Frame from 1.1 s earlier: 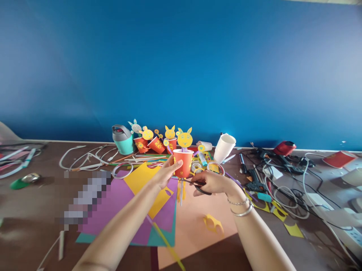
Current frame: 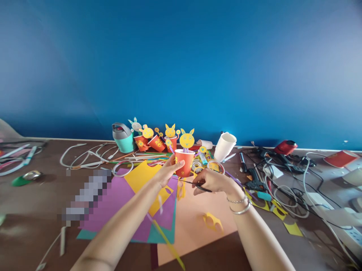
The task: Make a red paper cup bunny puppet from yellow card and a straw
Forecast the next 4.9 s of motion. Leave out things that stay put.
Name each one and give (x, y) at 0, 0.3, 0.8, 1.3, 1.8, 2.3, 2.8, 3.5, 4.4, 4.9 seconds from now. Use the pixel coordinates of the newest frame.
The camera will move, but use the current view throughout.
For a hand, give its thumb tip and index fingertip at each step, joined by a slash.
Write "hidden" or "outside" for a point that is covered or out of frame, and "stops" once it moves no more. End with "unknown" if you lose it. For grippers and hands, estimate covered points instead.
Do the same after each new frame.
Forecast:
left hand: (184, 162)/(185, 152) (183, 160)/(181, 149) (183, 162)/(182, 150) (183, 161)/(182, 152) (184, 162)/(183, 153) (185, 163)/(184, 156) (185, 163)/(185, 154) (184, 163)/(183, 152) (189, 174)/(188, 157) (189, 174)/(188, 156)
right hand: (194, 194)/(195, 191) (197, 188)/(198, 182) (184, 176)/(185, 177) (182, 171)/(182, 171) (181, 173)/(182, 174) (180, 175)/(183, 178) (181, 175)/(183, 178) (183, 174)/(183, 174) (195, 161)/(195, 160) (194, 161)/(194, 162)

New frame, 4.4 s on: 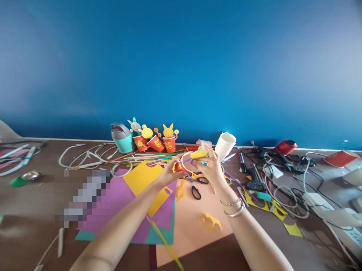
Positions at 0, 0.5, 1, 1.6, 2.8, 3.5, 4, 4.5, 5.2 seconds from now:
red paper cup bunny puppet: (184, 162) (184, 162) (185, 162) (181, 160) (179, 159) (179, 158) (191, 150) (185, 139) (183, 142)
left hand: (187, 174)/(187, 157) (187, 174)/(186, 156) (188, 174)/(187, 157) (181, 163)/(180, 152) (179, 161)/(177, 150) (180, 161)/(177, 150) (179, 161)/(176, 153) (168, 157)/(166, 153) (168, 157)/(167, 154)
right hand: (194, 161)/(193, 160) (193, 161)/(193, 162) (198, 158)/(197, 158) (206, 154)/(207, 144) (179, 175)/(179, 175) (180, 174)/(179, 173) (186, 160)/(190, 152) (182, 145)/(189, 140) (184, 150)/(190, 142)

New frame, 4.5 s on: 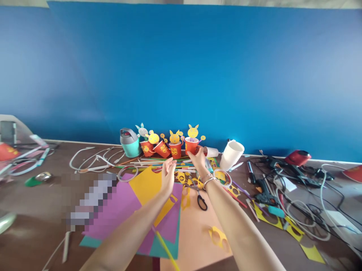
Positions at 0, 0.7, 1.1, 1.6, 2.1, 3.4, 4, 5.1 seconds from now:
small white paper cup: hidden hidden (236, 150) (233, 150) (232, 148) (180, 164) stops
left hand: (174, 163)/(173, 159) (175, 164)/(173, 160) (177, 164)/(175, 161) (176, 165)/(175, 161) (176, 166)/(175, 161) (181, 166)/(183, 164) (181, 166)/(180, 160) (179, 165)/(180, 161)
right hand: (189, 152)/(196, 147) (190, 157)/(197, 148) (240, 146)/(236, 149) (241, 150)/(237, 151) (239, 148)/(234, 144) (199, 184)/(199, 187) (202, 174)/(202, 173) (209, 186)/(207, 187)

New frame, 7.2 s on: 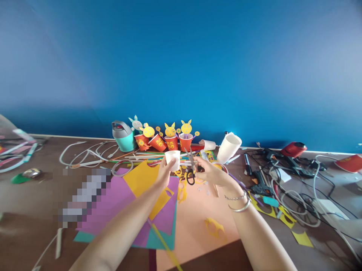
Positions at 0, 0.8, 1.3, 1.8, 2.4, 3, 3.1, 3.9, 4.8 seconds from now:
black-handled scissors: (191, 168) (196, 175) (197, 176) (198, 177) (195, 176) (197, 177) (197, 177) (190, 174) (190, 177)
left hand: (175, 159)/(175, 155) (179, 161)/(174, 155) (181, 163)/(175, 155) (182, 164)/(176, 156) (181, 164)/(175, 155) (180, 164)/(177, 163) stops
right hand: (197, 175)/(187, 163) (193, 170)/(195, 172) (195, 171)/(196, 173) (198, 171)/(188, 160) (195, 170)/(187, 161) (196, 171)/(187, 161) (196, 171)/(186, 161) (195, 172)/(183, 163) (191, 172)/(183, 163)

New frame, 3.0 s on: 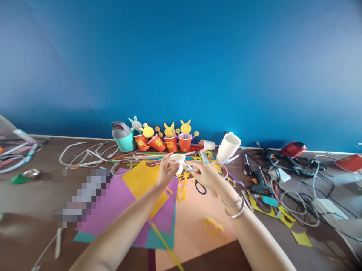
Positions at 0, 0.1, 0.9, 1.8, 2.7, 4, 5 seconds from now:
black-handled scissors: (196, 177) (196, 177) (189, 174) (189, 177) (188, 174) (193, 186) (193, 186)
thin wooden stick: hidden hidden hidden hidden hidden (211, 161) (200, 147)
left hand: (179, 163)/(176, 163) (179, 164)/(178, 163) (178, 164)/(177, 163) (176, 162)/(176, 162) (176, 162)/(175, 161) (177, 161)/(169, 151) (173, 159)/(172, 154)
right hand: (195, 171)/(186, 161) (195, 171)/(185, 161) (194, 172)/(182, 163) (190, 172)/(182, 163) (194, 171)/(186, 161) (214, 172)/(211, 167) (206, 163)/(202, 156)

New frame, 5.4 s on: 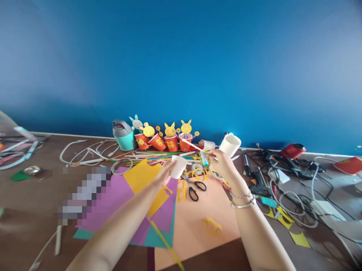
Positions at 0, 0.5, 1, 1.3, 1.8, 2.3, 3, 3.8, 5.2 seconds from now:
small white paper cup: (178, 166) (179, 166) (180, 166) (180, 166) (180, 168) (181, 168) (182, 173) (183, 164) (188, 175)
thin wooden stick: (199, 149) (202, 154) (201, 159) (201, 161) (200, 165) (201, 165) (201, 163) (213, 146) (200, 151)
left hand: (176, 159)/(182, 159) (178, 165)/(180, 159) (179, 164)/(182, 156) (181, 168)/(184, 157) (181, 168)/(185, 161) (181, 168)/(186, 159) (180, 170)/(190, 167) (187, 174)/(181, 159) (191, 182)/(190, 164)
right hand: (212, 157)/(206, 156) (217, 157)/(209, 156) (215, 158)/(207, 158) (213, 160)/(206, 160) (210, 167)/(204, 171) (210, 166)/(204, 169) (211, 163)/(204, 165) (202, 151)/(199, 155) (188, 164)/(197, 174)

